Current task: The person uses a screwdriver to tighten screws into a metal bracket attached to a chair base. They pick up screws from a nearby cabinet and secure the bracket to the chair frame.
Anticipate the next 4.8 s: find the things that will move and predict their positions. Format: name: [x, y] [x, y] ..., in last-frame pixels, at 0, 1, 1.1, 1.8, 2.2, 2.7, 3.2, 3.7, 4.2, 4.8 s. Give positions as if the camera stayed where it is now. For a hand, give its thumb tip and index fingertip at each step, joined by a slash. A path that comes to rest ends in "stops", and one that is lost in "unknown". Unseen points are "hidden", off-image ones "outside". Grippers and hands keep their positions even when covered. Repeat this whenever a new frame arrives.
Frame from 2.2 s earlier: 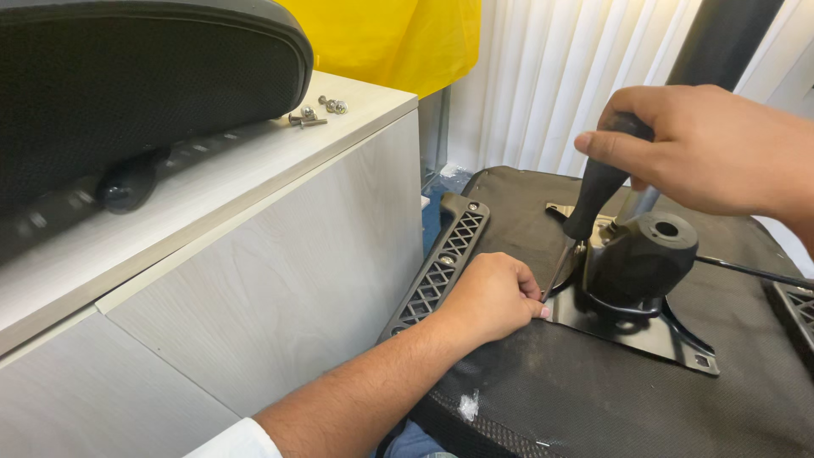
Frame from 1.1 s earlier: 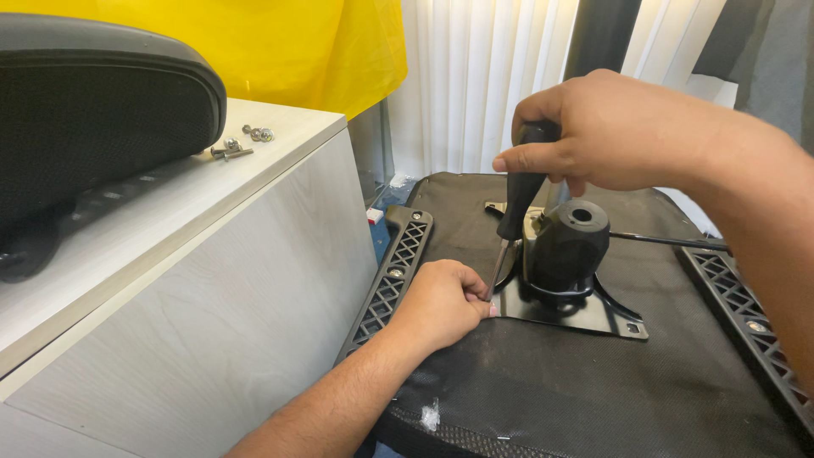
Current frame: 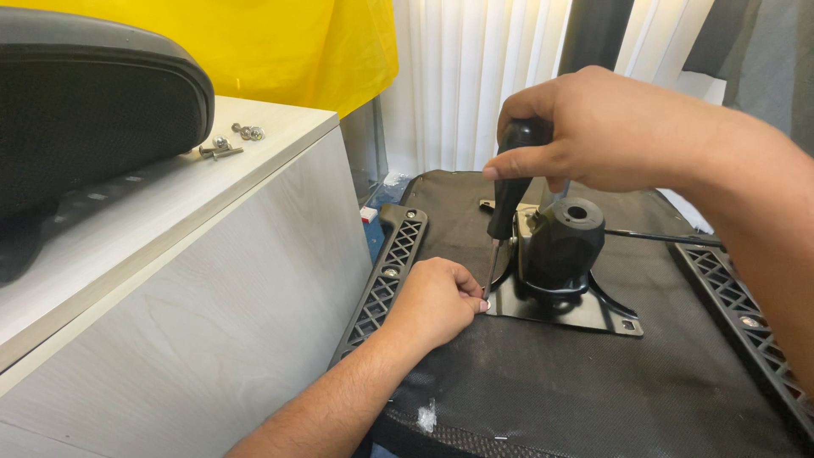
left hand: [486, 304]/[477, 301] [490, 302]/[477, 296] [489, 304]/[477, 298] [486, 304]/[479, 294] [487, 302]/[478, 295] [489, 306]/[478, 295] [487, 306]/[476, 298] [466, 296]/[477, 292] [480, 301]/[475, 294] [487, 302]/[477, 293]
right hand: [504, 171]/[527, 149] [510, 151]/[492, 123] [513, 160]/[496, 126] [492, 162]/[500, 147] [508, 155]/[505, 146] [477, 150]/[528, 143] [499, 158]/[533, 136] [497, 163]/[515, 159] [502, 169]/[504, 142] [495, 167]/[478, 135]

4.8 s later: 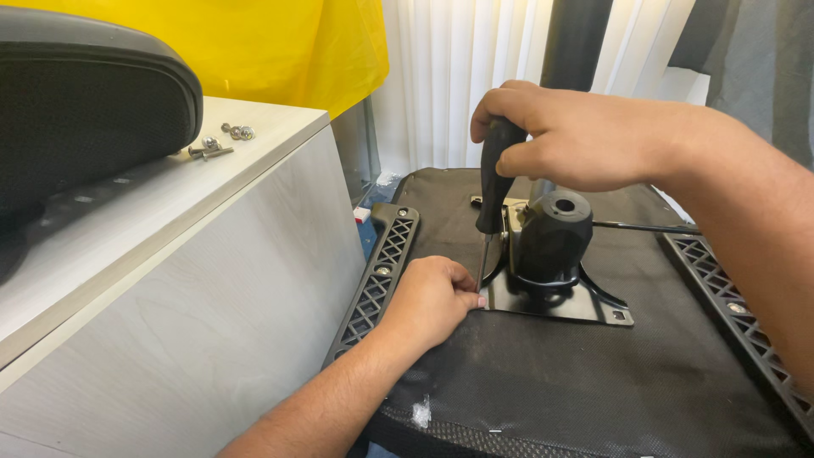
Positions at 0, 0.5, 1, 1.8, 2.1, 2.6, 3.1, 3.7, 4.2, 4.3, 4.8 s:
left hand: [484, 301]/[473, 292] [481, 301]/[472, 293] [483, 302]/[472, 297] [484, 306]/[469, 299] [469, 281]/[481, 272] [519, 209]/[512, 228] [524, 233]/[520, 217] [477, 304]/[465, 299] [475, 300]/[464, 298] [468, 297]/[468, 295] [480, 282]/[481, 257]
right hand: [489, 166]/[471, 134] [447, 166]/[486, 158] [473, 174]/[456, 137] [462, 133]/[480, 155] [469, 118]/[475, 127] [460, 118]/[459, 141] [496, 91]/[488, 121] [521, 95]/[503, 133] [477, 164]/[449, 118] [475, 166]/[455, 124] [467, 156]/[484, 109]

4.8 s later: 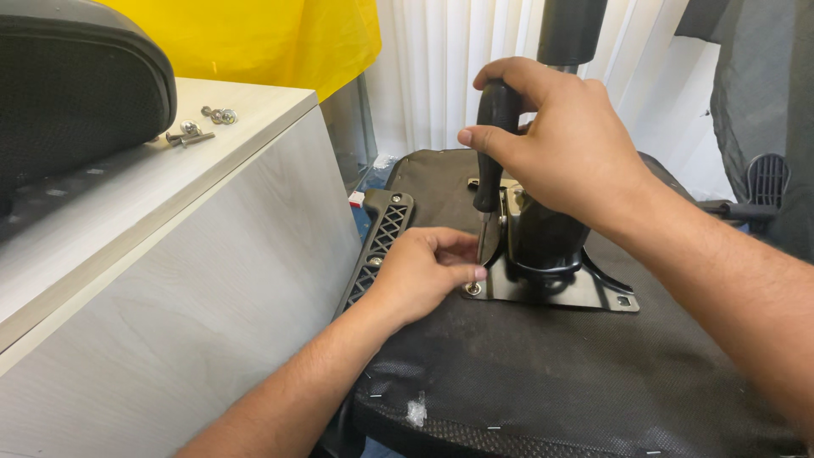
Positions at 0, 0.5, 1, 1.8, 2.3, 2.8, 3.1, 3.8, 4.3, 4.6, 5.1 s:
black-handled screwdriver: [488, 183] [487, 183] [487, 184] [492, 185] [505, 160] [485, 252] [449, 237] [422, 227] [440, 237] [470, 240] [613, 240]
silver screw with washer: [229, 116] [229, 116] [229, 116] [229, 116] [229, 116] [229, 116] [229, 116] hidden hidden hidden [479, 157]
left hand: [484, 272]/[484, 245] [490, 249]/[495, 246] [488, 251]/[495, 246] [480, 294]/[471, 285] [476, 290]/[470, 284] [381, 208]/[374, 198] [345, 182]/[339, 167] [254, 128]/[252, 127] [254, 125]/[252, 121] [287, 123]/[293, 121] [479, 153]/[478, 155]
right hand: [469, 136]/[487, 85] [490, 108]/[459, 83] [486, 124]/[458, 96] [481, 121]/[477, 91] [501, 77]/[497, 26] [396, 165]/[389, 174] [343, 171]/[354, 188] [316, 168]/[329, 183] [333, 178]/[346, 191] [351, 185]/[367, 198] [477, 163]/[488, 175]

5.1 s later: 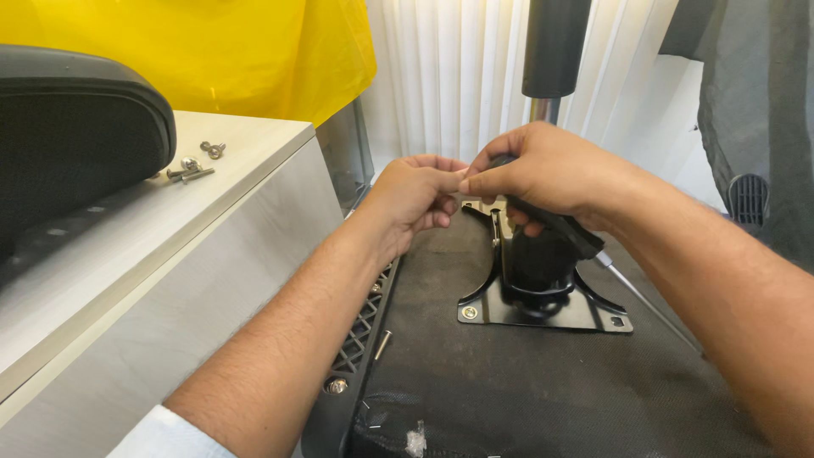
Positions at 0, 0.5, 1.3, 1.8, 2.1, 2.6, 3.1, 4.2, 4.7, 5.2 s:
black-handled screwdriver: [598, 254] [646, 225] [666, 207] [649, 202] [648, 203] [649, 204] [636, 201] [612, 115] [601, 107] [599, 108]
silver screw with washer: [463, 182] [545, 145] [578, 174] [566, 182] [567, 182] [563, 186] stops
left hand: [466, 172]/[466, 173] [509, 139]/[515, 142] [462, 207]/[462, 198] [499, 191]/[505, 184] [533, 184]/[532, 177] [553, 195]/[556, 187] [560, 186]/[562, 181] [561, 199]/[560, 190] stops
right hand: [464, 183]/[475, 194] [556, 141]/[551, 146] [583, 166]/[586, 174] [575, 176]/[574, 181] [572, 177]/[573, 183] [569, 180]/[572, 188] [566, 189]/[582, 192] [638, 52]/[635, 49] [628, 47]/[627, 34] [627, 50]/[623, 36]

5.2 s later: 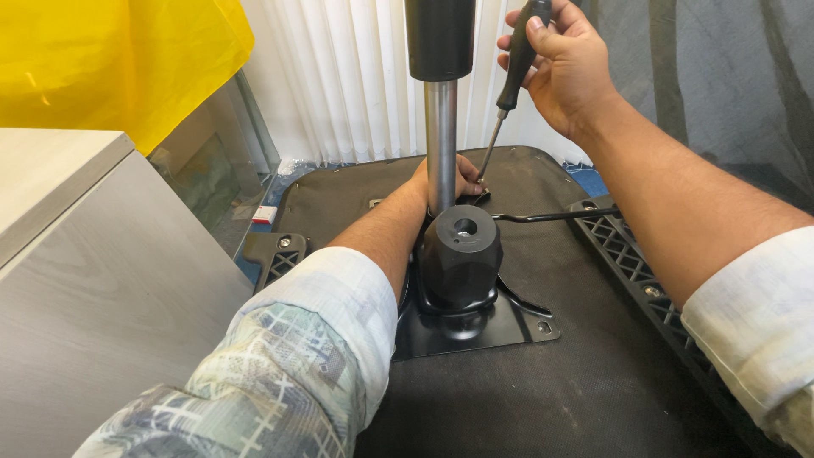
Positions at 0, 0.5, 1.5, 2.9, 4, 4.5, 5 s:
black-handled screwdriver: [510, 92] [498, 97] [505, 99] [494, 104] [502, 96] [517, 92] [505, 114]
silver screw with washer: [481, 183] [479, 186] [483, 188] [479, 191] [485, 186] [488, 183] [488, 202]
left hand: [481, 191]/[481, 182] [481, 191]/[480, 180] [484, 191]/[476, 182] [478, 193]/[473, 190] [451, 169]/[421, 163] [456, 167]/[436, 153] [498, 205]/[496, 195]
right hand: [534, 22]/[528, 5] [496, 37]/[501, 8] [501, 25]/[504, 28] [485, 41]/[488, 26] [495, 34]/[500, 15] [517, 30]/outside [494, 58]/[501, 18]

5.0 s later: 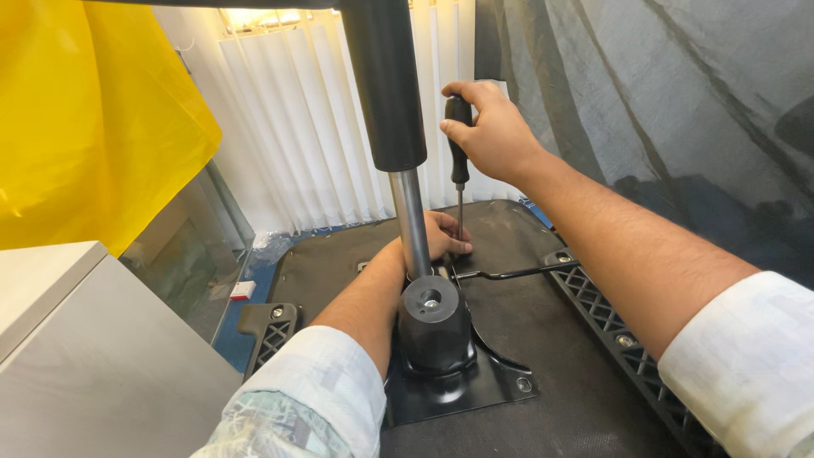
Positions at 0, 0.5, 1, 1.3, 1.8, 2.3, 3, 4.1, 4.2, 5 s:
left hand: [469, 247]/[467, 237] [455, 246]/[450, 231] [459, 243]/[455, 236] [458, 243]/[452, 235] [458, 242]/[454, 233] [454, 243]/[451, 230] [456, 245]/[450, 235] [451, 241]/[449, 237] stops
right hand: [441, 123]/[443, 88] [431, 128]/[441, 99] [427, 129]/[441, 99] [436, 112]/[438, 89] [442, 109]/[446, 95] [448, 114]/[445, 97] [437, 136]/[454, 110] [443, 106]/[441, 107] [438, 104]/[434, 84] [433, 126]/[454, 110]

